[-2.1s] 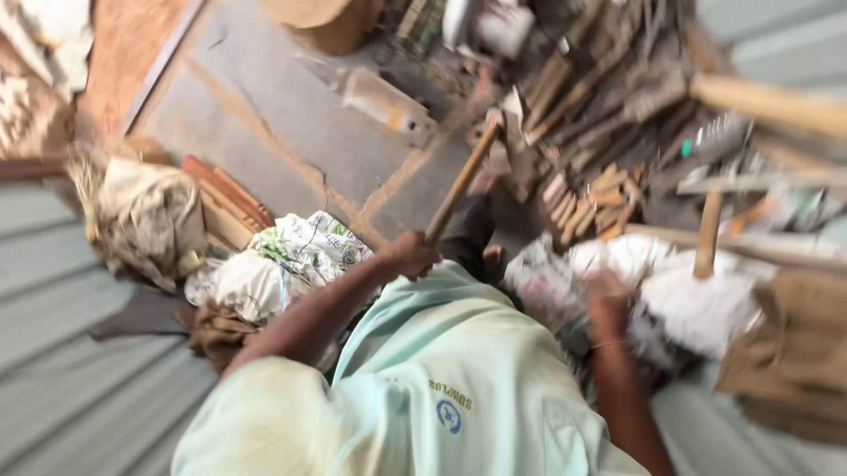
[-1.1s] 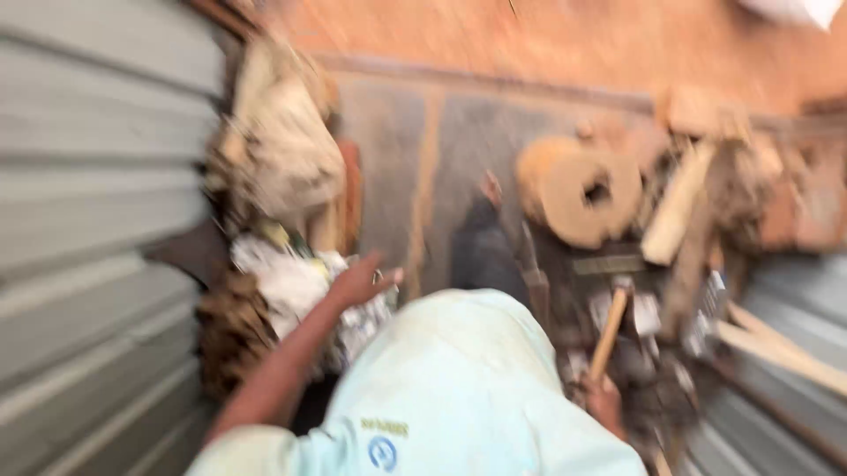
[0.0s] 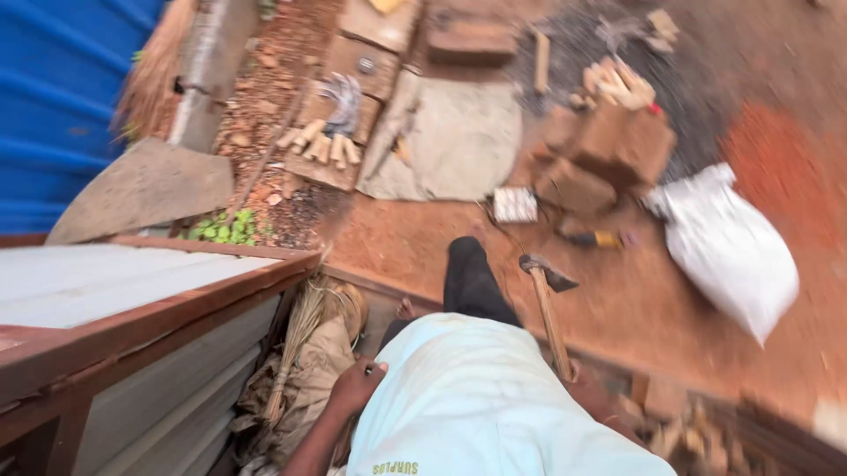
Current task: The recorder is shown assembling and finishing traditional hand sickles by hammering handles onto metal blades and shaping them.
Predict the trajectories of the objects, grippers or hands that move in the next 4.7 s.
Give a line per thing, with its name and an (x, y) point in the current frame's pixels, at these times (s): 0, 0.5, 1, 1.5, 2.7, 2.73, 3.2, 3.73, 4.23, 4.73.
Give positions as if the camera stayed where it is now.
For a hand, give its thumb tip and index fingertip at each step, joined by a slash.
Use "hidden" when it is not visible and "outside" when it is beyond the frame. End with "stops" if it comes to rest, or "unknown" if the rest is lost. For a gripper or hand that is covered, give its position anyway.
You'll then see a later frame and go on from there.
axe with long wooden handle: (549, 317) (527, 165) (516, 56) outside (478, 7) (482, 10) (437, 15) (553, 82) (518, 104) (503, 107)
left hand: (384, 364)/(373, 368) (408, 240)/(404, 245) (406, 155)/(412, 158) (447, 93)/(449, 85) (396, 164)/(385, 163) (397, 163)/(386, 160) (402, 168)/(386, 167) (390, 162)/(377, 163) (415, 114)/(405, 120) (417, 123)/(410, 131)
right hand: (549, 374)/(553, 359) (546, 207)/(550, 203) (534, 99)/(535, 96) outside outside outside (446, 8)/(446, 8) (546, 83)/(554, 85) (514, 121)/(525, 120) (509, 123)/(513, 119)

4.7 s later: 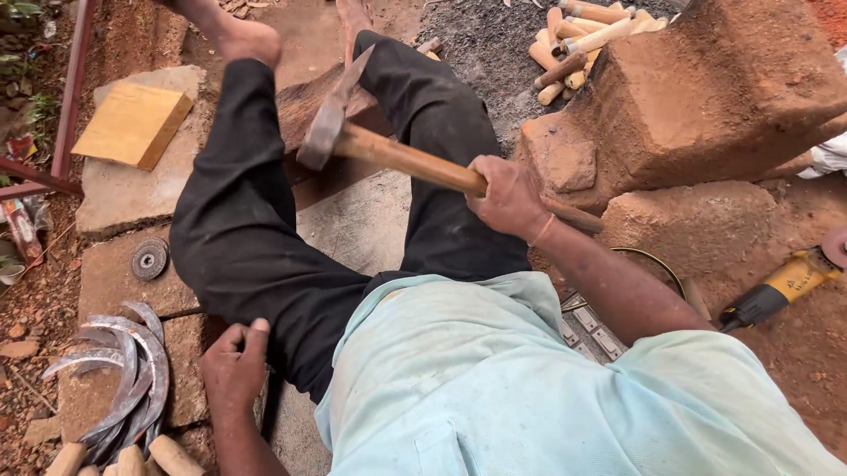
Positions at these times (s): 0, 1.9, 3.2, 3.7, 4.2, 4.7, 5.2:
axe with long wooden handle: (430, 168) hidden (225, 262) (236, 275) hidden hidden hidden
beige woven sack mat: (357, 231) (357, 231) (357, 231) (357, 231) (357, 231) (331, 422) (300, 471)
right hand: (469, 192)/(473, 177) (335, 179)/(340, 165) (325, 179)/(312, 163) (316, 187)/(313, 170) (347, 130)/(343, 134) (347, 163)/(338, 157) (342, 207)/(331, 184)

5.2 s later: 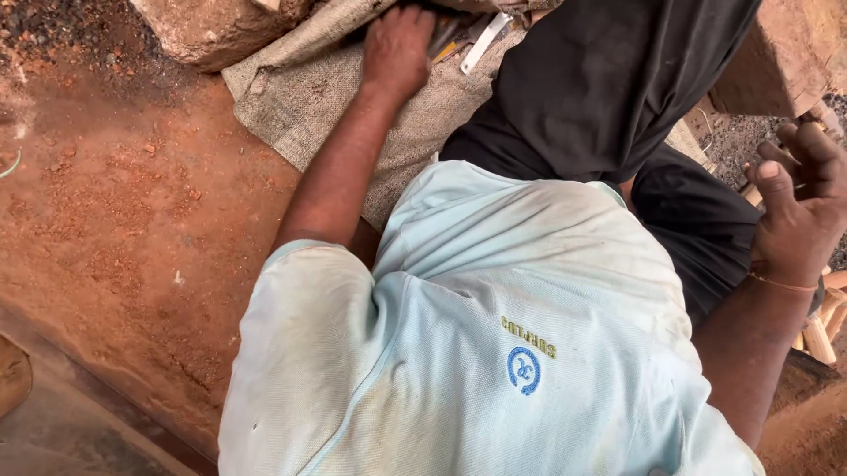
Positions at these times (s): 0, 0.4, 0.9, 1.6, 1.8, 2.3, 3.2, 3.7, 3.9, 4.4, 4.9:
red-handled metal file: hidden hidden hidden hidden hidden hidden outside (616, 24) (722, 86) (776, 195) (789, 192)
left hand: (421, 54)/(427, 17) (406, 44)/(424, 24) (415, 19)/(417, 17) (434, 48)/(430, 45) outside/(426, 7) (424, 9)/(420, 12) (391, 10)/(364, 4) (531, 72)/(517, 52) (610, 40)/(597, 28) (520, 61)/(548, 19) (457, 23)/outside
right hand: (765, 159)/(803, 131) (713, 164)/(749, 134) (697, 159)/(726, 131) (700, 164)/(731, 134) (698, 159)/(729, 131) (684, 159)/(716, 121) (684, 147)/(722, 113) (735, 85)/outside (774, 74)/(755, 40) (801, 195)/(800, 170) (817, 192)/(819, 167)

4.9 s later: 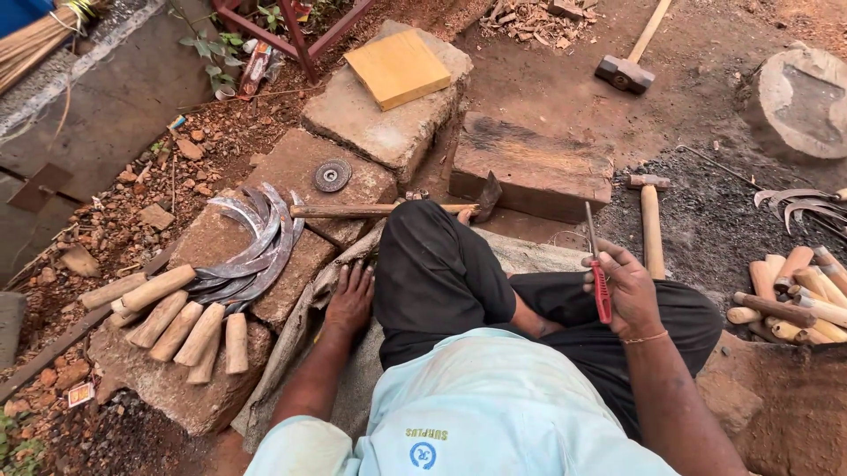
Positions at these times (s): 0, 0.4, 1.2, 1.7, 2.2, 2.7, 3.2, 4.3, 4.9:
axe with long wooden handle: (384, 210) (384, 210) (384, 210) (384, 210) (386, 205) (376, 209) (377, 203) (380, 191) (389, 194)
red-handled metal file: (597, 264) (645, 231) (624, 196) (624, 195) (574, 214) (541, 206) (627, 204) (672, 272) (554, 171)
left hand: (370, 299)/(375, 274) (383, 318)/(387, 289) (370, 290)/(368, 277) (474, 139)/(451, 119) (485, 219)/(473, 208) (475, 210)/(459, 192) (481, 196)/(455, 192) (454, 175)/(453, 168) (460, 179)/(460, 166)
right hand: (605, 256)/(597, 242) (647, 220)/(645, 202) (629, 189)/(623, 177) (638, 188)/(627, 173) (566, 211)/(567, 198) (542, 224)/(544, 210) (655, 173)/(654, 166) (695, 248)/(688, 234) (553, 173)/(546, 169)

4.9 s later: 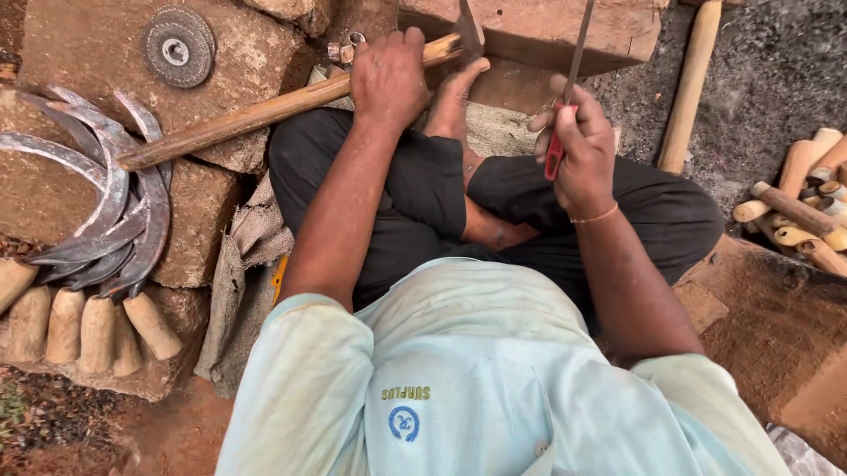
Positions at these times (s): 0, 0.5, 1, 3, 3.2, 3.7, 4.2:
red-handled metal file: (568, 95) (528, 57) (489, 8) (500, 15) (514, 21) stops
left hand: (410, 71)/(408, 47) (411, 66)/(402, 42) (407, 63)/(405, 48) outside outside outside (469, 70)/outside
right hand: (566, 107)/(555, 83) (530, 52)/(515, 46) outside (495, 19)/(484, 17) (512, 15)/(492, 8) (518, 32)/(500, 18) (539, 13)/(514, 1)

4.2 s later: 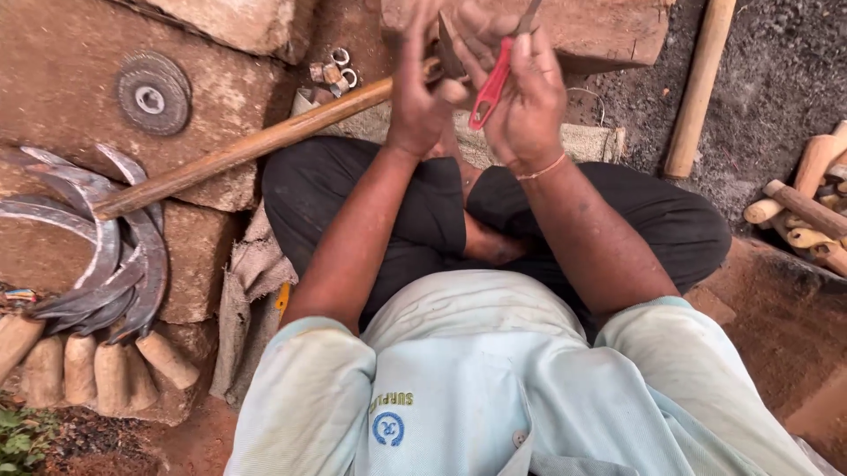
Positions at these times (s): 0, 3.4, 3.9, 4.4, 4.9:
axe with long wooden handle: (285, 135) hidden hidden hidden (290, 102)
red-handled metal file: (508, 50) hidden hidden (606, 194) (592, 171)
right hand: (527, 40)/(500, 28) outside unknown

